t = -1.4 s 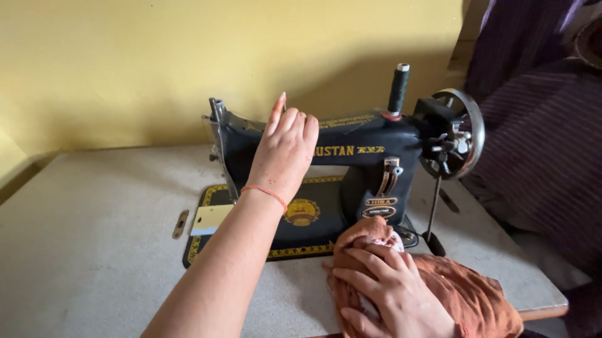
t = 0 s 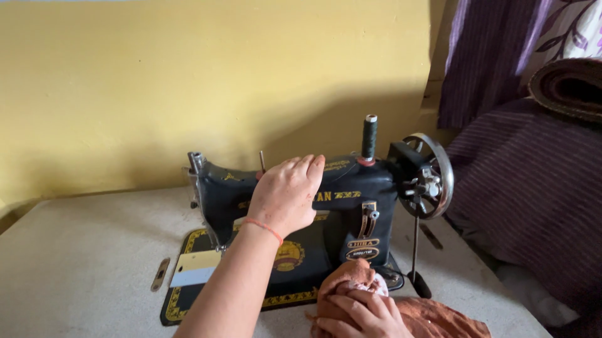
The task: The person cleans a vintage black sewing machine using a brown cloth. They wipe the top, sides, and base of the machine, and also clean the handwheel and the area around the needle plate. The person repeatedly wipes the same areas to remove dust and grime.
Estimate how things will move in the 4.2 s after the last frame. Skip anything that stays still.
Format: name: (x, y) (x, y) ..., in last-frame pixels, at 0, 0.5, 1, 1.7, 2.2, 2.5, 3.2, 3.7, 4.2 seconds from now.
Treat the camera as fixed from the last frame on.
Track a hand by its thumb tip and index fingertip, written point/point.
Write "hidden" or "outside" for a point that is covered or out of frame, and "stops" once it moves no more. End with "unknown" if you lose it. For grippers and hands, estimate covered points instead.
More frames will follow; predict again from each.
brown cloth: (386, 310) (313, 329) (143, 337) (149, 324) stops
folded pink and white paper: hidden hidden outside (165, 265) (358, 259) (349, 265) (348, 273) (346, 282) (353, 278)
left hand: (305, 189)/(317, 159) (319, 220)/(328, 155) outside (182, 285)/(171, 246) (346, 278)/(347, 248) (332, 264)/(336, 257) (339, 269)/(339, 267) (333, 276)/(337, 267) (326, 267)/(339, 259)
right hand: (337, 334)/(321, 318) outside/(257, 326) (119, 319)/(109, 301) (189, 320)/(207, 265) (363, 270)/(362, 245) (355, 271)/(352, 248) (354, 268)/(351, 259) (359, 282)/(352, 274) (368, 276)/(358, 264)

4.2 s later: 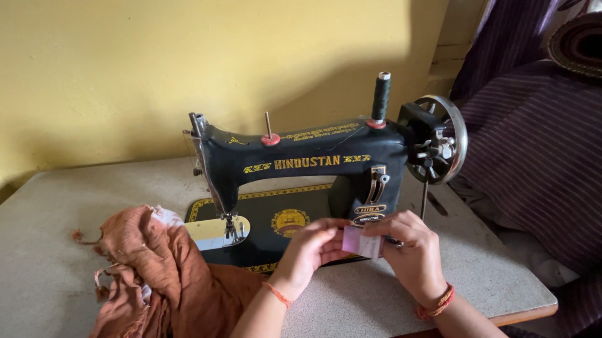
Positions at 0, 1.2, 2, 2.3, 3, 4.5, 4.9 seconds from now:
brown cloth: (169, 279) (169, 279) (169, 279) (169, 279) (169, 279) (105, 263) (93, 272)
folded pink and white paper: (362, 242) (362, 236) (355, 245) (370, 249) (392, 243) hidden (109, 332)
left hand: (335, 231)/(347, 224) (352, 242)/(348, 239) (342, 238)/(352, 221) (340, 236)/(347, 227) (314, 164)/(331, 119) (311, 161)/(316, 136) (312, 162)/(317, 137)
right hand: (377, 240)/(367, 228) (366, 238)/(358, 227) (368, 259)/(355, 230) (382, 260)/(375, 242) (404, 252)/(395, 237) (183, 304)/(170, 289) (162, 311)/(147, 298)

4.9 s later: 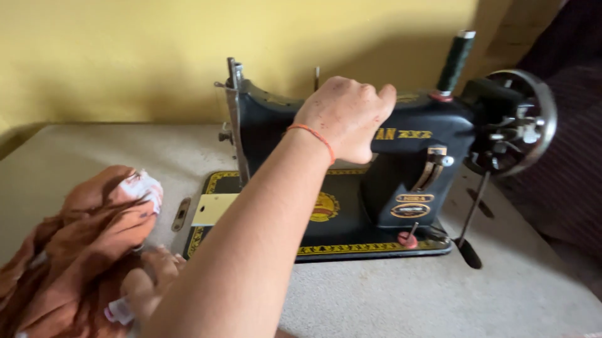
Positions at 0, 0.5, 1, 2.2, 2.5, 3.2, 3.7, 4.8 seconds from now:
folded pink and white paper: (119, 311) (306, 286) (440, 267) (437, 254) (437, 255) (440, 252) (437, 249) (450, 249)
left hand: (357, 137)/(368, 108) (354, 136)/(372, 94) (356, 135)/(367, 102) (354, 136)/(362, 105) (354, 136)/(365, 102) (357, 131)/(372, 100) (360, 128)/(376, 94) (369, 148)/(374, 97)
right hand: (178, 293)/(162, 276) (339, 289)/(326, 271) (470, 281)/(454, 264) (462, 271)/(445, 254) (456, 270)/(442, 253) (451, 260)/(444, 241) (441, 247)/(438, 236) (437, 262)/(438, 238)

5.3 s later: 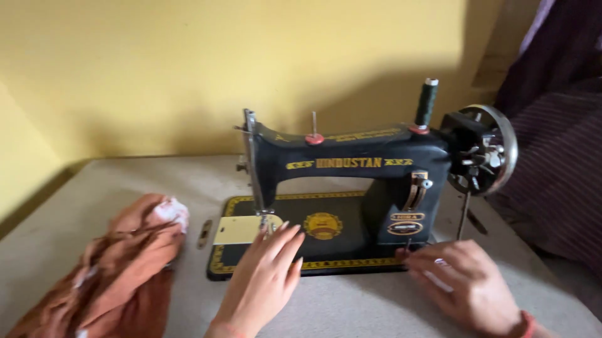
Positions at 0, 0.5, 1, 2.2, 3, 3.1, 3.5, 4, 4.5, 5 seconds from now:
folded pink and white paper: (437, 274) (435, 260) (437, 264) (440, 270) (441, 284) (442, 284) (449, 288) (445, 294) (454, 280) (447, 270)
left hand: (299, 263)/(298, 239) (281, 267)/(283, 247) (354, 178)/(372, 103) (362, 176)/(383, 129) (362, 173)/(385, 130) (361, 172)/(385, 129) (359, 172)/(383, 129) (360, 172)/(383, 131) (360, 172)/(383, 131) (360, 177)/(381, 133)
right hand: (417, 273)/(413, 257) (328, 270)/(327, 252) (443, 268)/(447, 242) (454, 273)/(442, 261) (456, 303)/(451, 287) (454, 302)/(449, 284) (460, 301)/(443, 280) (470, 311)/(458, 290) (473, 295)/(459, 279) (463, 305)/(438, 273)

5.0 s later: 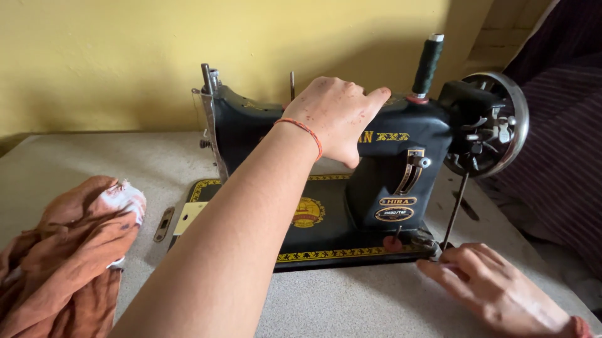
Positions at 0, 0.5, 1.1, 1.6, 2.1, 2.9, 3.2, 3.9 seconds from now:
folded pink and white paper: (436, 257) (427, 259) (406, 264) (407, 252) (423, 256) stops
left hand: (346, 154)/(371, 102) (347, 156)/(371, 102) (346, 151)/(376, 97) (348, 139)/(383, 92) (350, 149)/(380, 91) (317, 161)/(301, 129) (312, 148)/(299, 136) (305, 136)/(299, 131)
right hand: (451, 293)/(427, 260) (450, 284)/(428, 261) (434, 283)/(409, 257) (413, 253)/(408, 240) (430, 224)/(435, 194) (340, 178)/(336, 122) (332, 172)/(340, 117) (333, 170)/(340, 115)

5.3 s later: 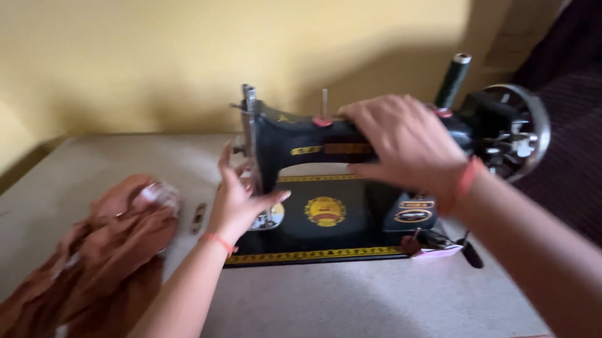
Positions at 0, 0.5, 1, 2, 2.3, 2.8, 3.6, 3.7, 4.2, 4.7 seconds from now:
folded pink and white paper: (435, 253) (428, 254) (432, 253) (441, 252) (441, 252) (436, 251) (430, 249) (435, 256) (448, 259) (432, 255)
left hand: (284, 193)/(230, 146) (271, 205)/(269, 202) (254, 261)/(224, 217) (266, 288)/(262, 266) (298, 281)/(298, 265) (430, 255)/(416, 251) (422, 256)/(416, 245) (417, 263)/(421, 255) (418, 275)/(420, 264) (422, 258)/(406, 250)
right hand: (350, 161)/(346, 107) (440, 264)/(435, 246) (411, 284)/(401, 251) (348, 288)/(338, 257) (476, 248)/(474, 227) (453, 250)/(448, 239) (454, 250)/(449, 239) (457, 263)/(452, 252) (464, 270)/(460, 248) (447, 257)/(439, 245)

